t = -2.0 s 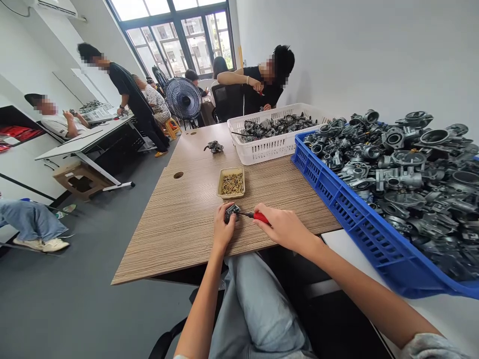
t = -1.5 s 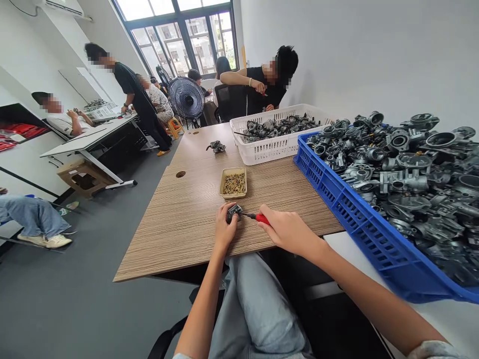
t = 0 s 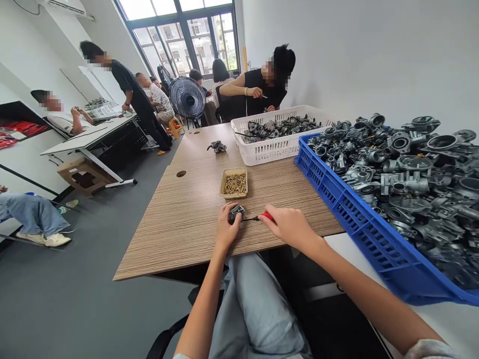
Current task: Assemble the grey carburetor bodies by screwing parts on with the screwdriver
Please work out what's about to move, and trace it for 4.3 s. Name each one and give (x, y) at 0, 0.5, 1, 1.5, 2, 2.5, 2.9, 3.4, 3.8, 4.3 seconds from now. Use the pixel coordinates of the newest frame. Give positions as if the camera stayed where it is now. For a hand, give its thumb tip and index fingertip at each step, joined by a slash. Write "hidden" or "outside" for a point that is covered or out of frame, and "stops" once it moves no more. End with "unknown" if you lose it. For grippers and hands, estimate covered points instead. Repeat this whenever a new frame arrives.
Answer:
red-handled screwdriver: (260, 217) (262, 208) (261, 207) (261, 207) (260, 209) (262, 210) (258, 212) (263, 211) (268, 207) (269, 206)
right hand: (261, 217)/(268, 218) (266, 211)/(263, 208) (267, 210)/(261, 206) (266, 211)/(260, 207) (267, 213)/(260, 207) (262, 213)/(264, 214) (266, 216)/(262, 220) (265, 211)/(267, 212) (269, 204)/(272, 207) (270, 203)/(273, 207)

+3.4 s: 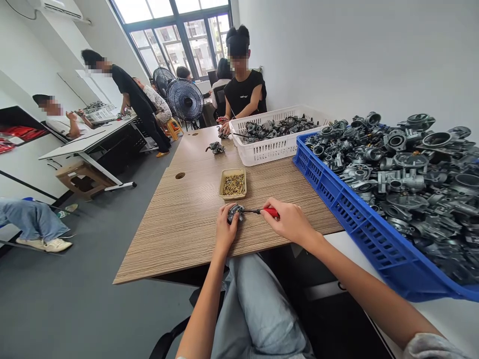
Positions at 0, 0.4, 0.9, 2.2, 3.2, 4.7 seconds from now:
right hand: (263, 212)/(266, 212) (268, 204)/(270, 207) (268, 203)/(272, 207) (267, 204)/(269, 206) (268, 202)/(273, 208) (267, 211)/(266, 209)

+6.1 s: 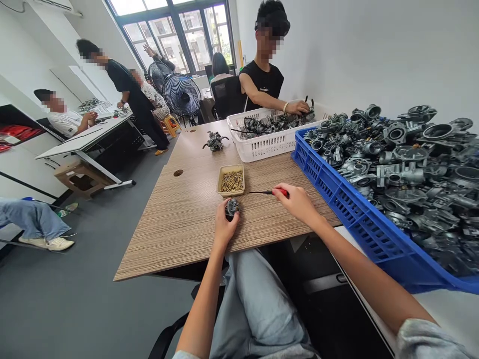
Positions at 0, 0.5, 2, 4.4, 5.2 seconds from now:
left hand: (236, 212)/(232, 200) (235, 209)/(232, 200) (233, 210)/(232, 201) (233, 220)/(235, 224) (235, 220)/(236, 224)
right hand: (275, 191)/(274, 193) (272, 203)/(271, 201) (237, 213)/(241, 196) unknown

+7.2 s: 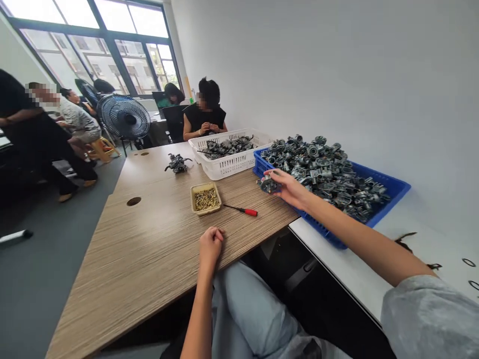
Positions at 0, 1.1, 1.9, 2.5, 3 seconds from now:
grey carburetor body: (269, 184) (222, 225) (219, 224) (216, 226) (209, 227)
left hand: (216, 238)/(221, 242) (220, 228)/(218, 221) (219, 225)/(214, 219) (208, 224)/(208, 219) (215, 224)/(206, 218)
right hand: (269, 174)/(265, 173) (226, 231)/(221, 211) (250, 219)/(246, 209) stops

